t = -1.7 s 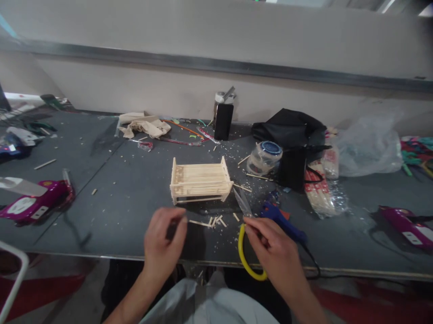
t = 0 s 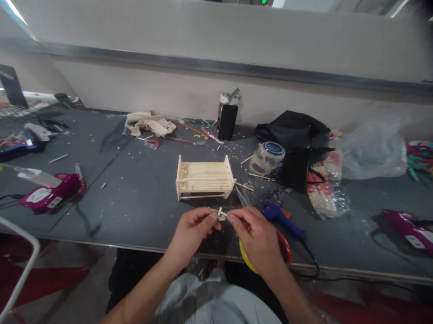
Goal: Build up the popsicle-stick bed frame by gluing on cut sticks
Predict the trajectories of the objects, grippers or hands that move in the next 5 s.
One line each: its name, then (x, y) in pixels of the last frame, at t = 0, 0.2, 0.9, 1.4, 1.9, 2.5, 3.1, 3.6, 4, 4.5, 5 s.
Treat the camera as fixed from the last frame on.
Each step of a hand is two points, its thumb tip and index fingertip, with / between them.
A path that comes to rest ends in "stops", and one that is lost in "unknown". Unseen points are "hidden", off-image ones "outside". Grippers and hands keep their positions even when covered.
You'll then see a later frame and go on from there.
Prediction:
short cut wooden stick: (219, 213) (217, 210) (216, 212) (214, 213) (211, 211) (207, 207) (216, 188) (218, 186) (219, 187) (222, 200) (219, 191)
left hand: (220, 214)/(224, 219) (218, 212)/(219, 216) (219, 214)/(220, 217) (217, 217)/(217, 218) (216, 215)/(215, 219) (211, 209)/(214, 213) (218, 192)/(220, 189) (218, 191)/(220, 188) (220, 191)/(221, 187) (220, 206)/(227, 198) (217, 197)/(219, 197)
right hand: (231, 216)/(228, 220) (235, 211)/(227, 214) (227, 216)/(222, 218) (225, 215)/(220, 219) (223, 212)/(220, 221) (230, 207)/(227, 215) (226, 214)/(226, 223) (228, 216)/(225, 222) (229, 210)/(225, 212) (225, 201)/(222, 200) (223, 194)/(218, 194)

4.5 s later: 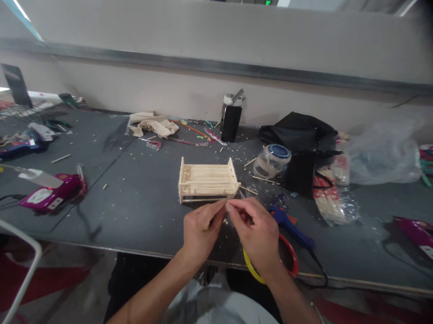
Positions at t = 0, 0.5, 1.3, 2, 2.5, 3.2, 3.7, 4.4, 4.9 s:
blue hot glue gun: (283, 219) (283, 219) (283, 219) (281, 216) (271, 221) (271, 222) (260, 215) stops
short cut wooden stick: (226, 204) (223, 195) hidden hidden (211, 207) stops
left hand: (224, 211)/(231, 203) (220, 201)/(222, 201) (217, 195)/(219, 196) (216, 210)/(219, 213) (213, 212)/(210, 207) (217, 207)/(215, 203) (212, 210)/(214, 208) stops
right hand: (230, 206)/(226, 205) (227, 199)/(221, 198) (246, 214)/(240, 214) (283, 221)/(285, 205) (270, 228)/(260, 217) (268, 232)/(261, 214) (254, 222)/(252, 201) (250, 222)/(248, 206) (252, 224)/(249, 208)

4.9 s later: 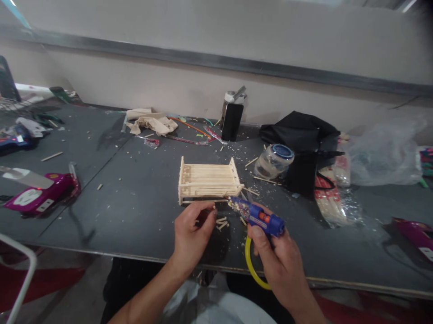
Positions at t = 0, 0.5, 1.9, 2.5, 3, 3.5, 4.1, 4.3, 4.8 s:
blue hot glue gun: (261, 219) (303, 229) (283, 221) stops
short cut wooden stick: (214, 207) (214, 208) (222, 196) (222, 194) (222, 194) (223, 193) stops
left hand: (213, 212)/(215, 208) (213, 212)/(216, 206) (211, 214)/(212, 205) (212, 215)/(216, 210) (212, 216)/(216, 212) (212, 214)/(214, 207) (221, 197)/(221, 190) stops
right hand: (256, 228)/(252, 210) (285, 233)/(297, 207) (226, 196)/(225, 200) (226, 194)/(225, 198) (225, 194)/(224, 197) (229, 197)/(229, 201) (235, 198)/(227, 188) stops

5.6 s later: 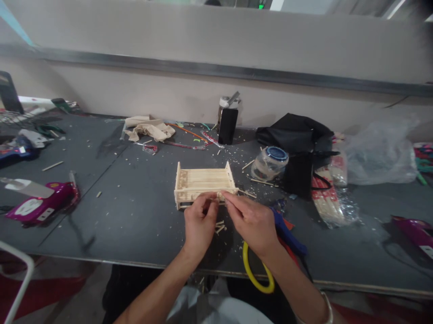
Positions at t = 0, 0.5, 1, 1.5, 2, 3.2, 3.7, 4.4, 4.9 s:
short cut wooden stick: (220, 223) (220, 223) (220, 223) (220, 223) (220, 223) hidden (216, 230) (216, 231) hidden
left hand: (215, 201)/(218, 197) (215, 201)/(217, 197) (215, 202)/(216, 197) (215, 212)/(214, 203) (206, 231)/(211, 227) (211, 225)/(210, 239) (211, 228)/(209, 244) (211, 227)/(210, 241) (205, 224)/(208, 224)
right hand: (230, 201)/(220, 193) (230, 202)/(220, 193) (229, 201)/(221, 193) (237, 207)/(229, 197) (231, 225)/(225, 224) (220, 229)/(219, 237) (223, 229)/(222, 239) (224, 230)/(224, 241) (232, 226)/(231, 233)

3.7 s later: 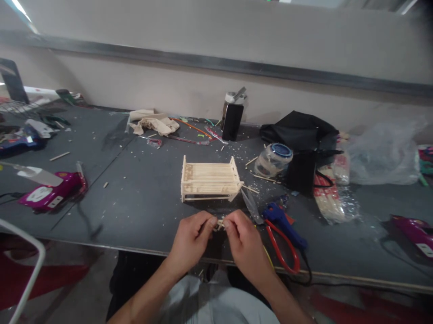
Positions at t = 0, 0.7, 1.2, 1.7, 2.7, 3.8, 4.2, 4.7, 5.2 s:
left hand: (216, 219)/(213, 234) (215, 218)/(214, 231) (209, 215)/(212, 216) (211, 222)/(217, 219) (219, 226)/(219, 231) (219, 215)/(218, 224) (219, 218)/(218, 228) (217, 215)/(216, 227) (224, 220)/(223, 230)
right hand: (227, 221)/(226, 230) (228, 221)/(228, 232) (236, 218)/(234, 225) (243, 225)/(235, 223) (225, 226)/(225, 232) (229, 216)/(229, 225) (231, 220)/(231, 230) (234, 214)/(235, 222) (228, 221)/(226, 226)

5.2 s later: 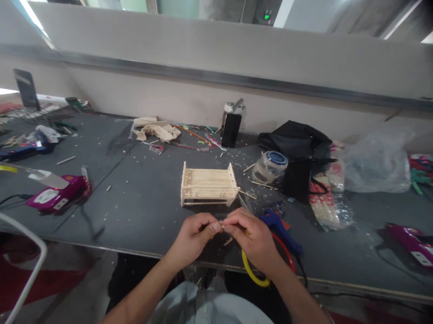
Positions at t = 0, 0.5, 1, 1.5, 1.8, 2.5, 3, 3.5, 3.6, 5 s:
blue hot glue gun: (273, 222) (273, 222) (273, 222) (273, 222) (275, 220) (237, 219) (224, 212) stops
short cut wooden stick: (222, 224) (232, 218) (225, 219) (204, 221) (196, 216) (191, 214) stops
left hand: (221, 224)/(220, 234) (217, 221)/(218, 229) (220, 226)/(224, 220) (203, 225)/(206, 225) (195, 221)/(197, 222) (190, 220)/(191, 218) stops
right hand: (225, 225)/(223, 230) (231, 220)/(228, 222) (227, 219)/(224, 221) (274, 226)/(278, 211) (279, 227)/(282, 222) (255, 221)/(231, 226) (229, 219)/(218, 219) (228, 218)/(218, 225) stops

